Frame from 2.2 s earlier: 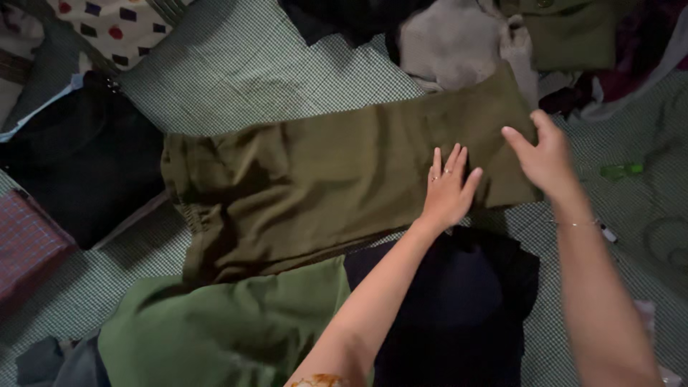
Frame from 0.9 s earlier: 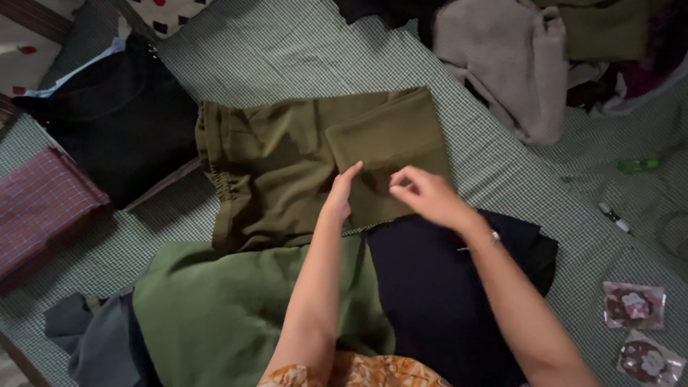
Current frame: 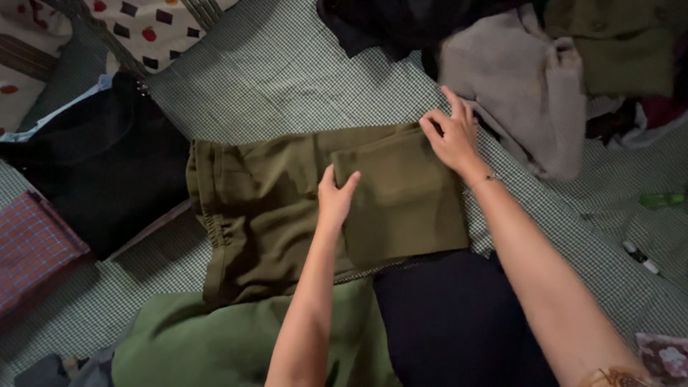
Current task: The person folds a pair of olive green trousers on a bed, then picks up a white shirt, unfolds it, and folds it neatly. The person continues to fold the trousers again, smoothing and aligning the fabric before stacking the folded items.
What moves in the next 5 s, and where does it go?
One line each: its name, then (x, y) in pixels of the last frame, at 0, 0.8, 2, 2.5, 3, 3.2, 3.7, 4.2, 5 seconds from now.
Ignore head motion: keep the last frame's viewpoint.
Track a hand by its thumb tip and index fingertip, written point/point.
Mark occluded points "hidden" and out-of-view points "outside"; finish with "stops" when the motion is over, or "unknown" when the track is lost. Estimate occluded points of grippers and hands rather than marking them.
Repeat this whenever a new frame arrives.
olive green trousers: (328, 210) (328, 211) (353, 193) (337, 197) (331, 204) (331, 200) (333, 201) (339, 208) (302, 177)
left hand: (357, 174)/(347, 163) (346, 167)/(325, 150) (446, 203)/(424, 176) (291, 199)/(295, 197) (283, 209)/(263, 190) (300, 235)/(265, 227) (308, 255)/(294, 240) (310, 243)/(275, 232) (247, 160)/(234, 141)
right hand: (422, 123)/(426, 124) (442, 107)/(454, 109) (455, 186)/(466, 167) (300, 266)/(295, 244) (384, 212)/(384, 205) (389, 212)/(407, 197) (397, 241)/(403, 232) (394, 214)/(406, 205) (327, 117)/(326, 111)

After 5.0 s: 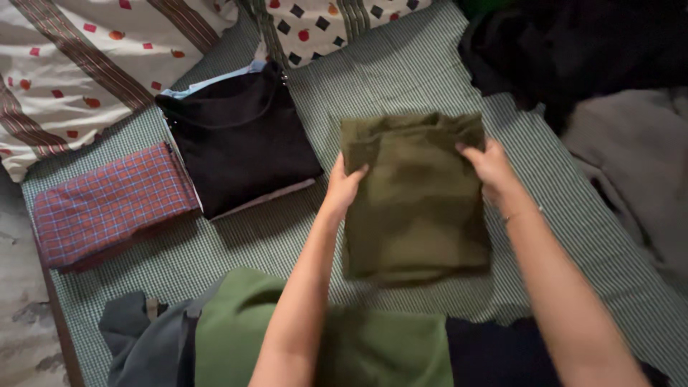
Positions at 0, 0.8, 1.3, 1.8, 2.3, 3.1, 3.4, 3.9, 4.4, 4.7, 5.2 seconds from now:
olive green trousers: (415, 196) (383, 111) (378, 104) (385, 109) stops
olive green buttoned shirt: outside outside outside outside outside (627, 199) (524, 227) (529, 233) (521, 234) (506, 237) (521, 238)
left hand: (366, 164)/(357, 143) (333, 103)/(313, 100) (348, 120)/(316, 98) (432, 198)/(407, 170) (523, 239)/(506, 203) (498, 235)/(494, 211) (421, 231)/(421, 224) (480, 278)/(481, 258) (430, 254)/(429, 242) (408, 270)/(403, 258) (461, 321)/(443, 293)
right hand: (459, 145)/(455, 140) (429, 90)/(443, 80) (437, 106)/(453, 94) (470, 199)/(484, 169) outside (608, 318)/(635, 323) (616, 276)/(631, 274) (519, 261)/(522, 264) (537, 269)/(536, 257) (493, 272)/(487, 267) (465, 293)/(456, 287)

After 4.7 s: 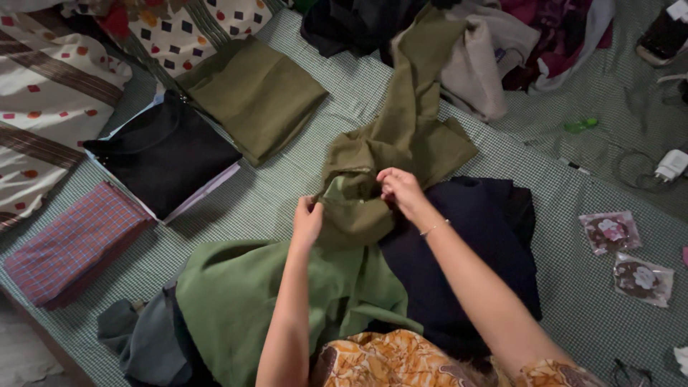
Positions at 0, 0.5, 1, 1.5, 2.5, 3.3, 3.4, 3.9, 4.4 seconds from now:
olive green buttoned shirt: (389, 156) (393, 149) (392, 160) (389, 156) (394, 189) (353, 189) (351, 195) (334, 228) (344, 209)
left hand: (320, 202)/(316, 197) (355, 210)/(341, 200) (337, 228)/(339, 223) (322, 214)/(322, 224) (356, 229)/(356, 211) (292, 200)/(298, 197) (285, 207)/(290, 209) (266, 226)/(270, 214) (362, 264)/(352, 235)
right hand: (382, 179)/(379, 179) (371, 204)/(366, 204) (350, 231)/(341, 217) (362, 229)/(369, 190) (378, 194)/(379, 200) (358, 219)/(355, 201) (362, 213)/(358, 197) (310, 334)/(300, 314) (369, 197)/(371, 187)

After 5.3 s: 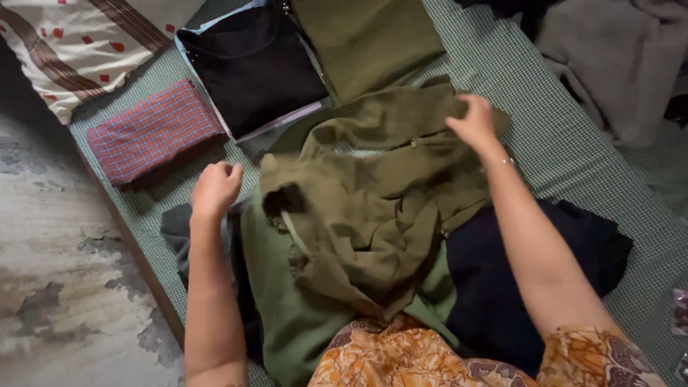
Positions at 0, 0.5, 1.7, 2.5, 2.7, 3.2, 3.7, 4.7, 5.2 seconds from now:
olive green buttoned shirt: (371, 204) (380, 207) (419, 166) (420, 164) (409, 156) (424, 134) (375, 115) stops
left hand: (239, 166)/(232, 175) (298, 160)/(291, 158) (348, 118)/(328, 100) (362, 179)/(360, 168) (345, 111)/(323, 83) (422, 184)/(409, 135) (538, 119)/(539, 91) outside outside
right hand: (445, 119)/(459, 94) (478, 134)/(500, 127) (507, 159)/(510, 131) (432, 120)/(440, 120) (467, 29)/(463, 2) (514, 130)/(522, 115) (599, 113)/(598, 104) outside outside

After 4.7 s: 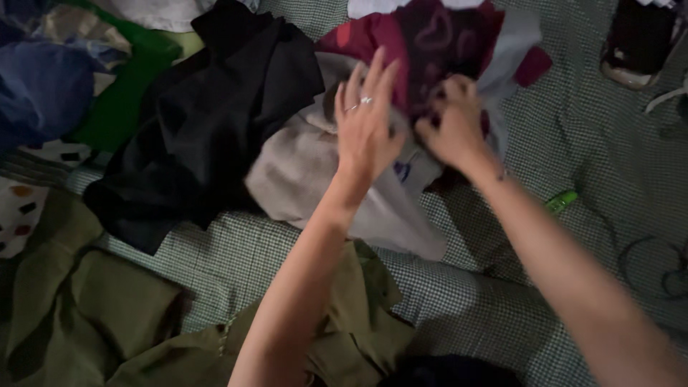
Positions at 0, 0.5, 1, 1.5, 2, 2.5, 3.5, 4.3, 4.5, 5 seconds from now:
white shirt: (403, 5) (414, 18) outside (382, 356) (359, 376) outside outside outside outside outside
maroon and grey printed garment: (441, 65) (427, 100) (435, 92) (461, 104) stops
left hand: (392, 128)/(393, 75) (405, 140)/(402, 112) (414, 140)/(408, 103) (307, 291)/(313, 276) outside outside outside outside outside outside
right hand: (426, 122)/(434, 107) (450, 42)/(459, 27) outside outside (408, 325)/(415, 310) outside (434, 282)/(418, 271) outside outside outside

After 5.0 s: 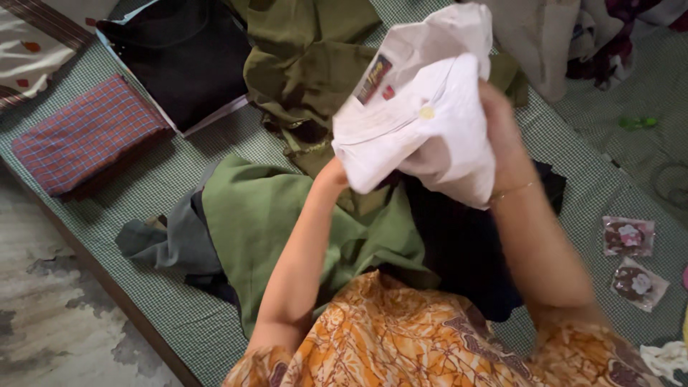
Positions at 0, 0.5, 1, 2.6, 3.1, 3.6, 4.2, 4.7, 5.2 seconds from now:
white shirt: (419, 108) (457, 123) (437, 148) (398, 128) (406, 66) (410, 62) (409, 77) (395, 94) (394, 103)
left hand: (396, 160)/(393, 122) (381, 143)/(405, 128) (386, 161)/(383, 132) (268, 50)/(263, 34) (346, 102)/(320, 81) (353, 90)/(355, 87) (338, 98)/(344, 87) (355, 163)/(346, 167) (316, 141)/(320, 144)
right hand: (464, 83)/(431, 76) (495, 115)/(484, 85) (486, 160)/(476, 122) (546, 75)/(551, 58) (468, 109)/(490, 95) (492, 102)/(479, 102) (520, 105)/(485, 93) (413, 192)/(423, 166) (502, 171)/(496, 166)

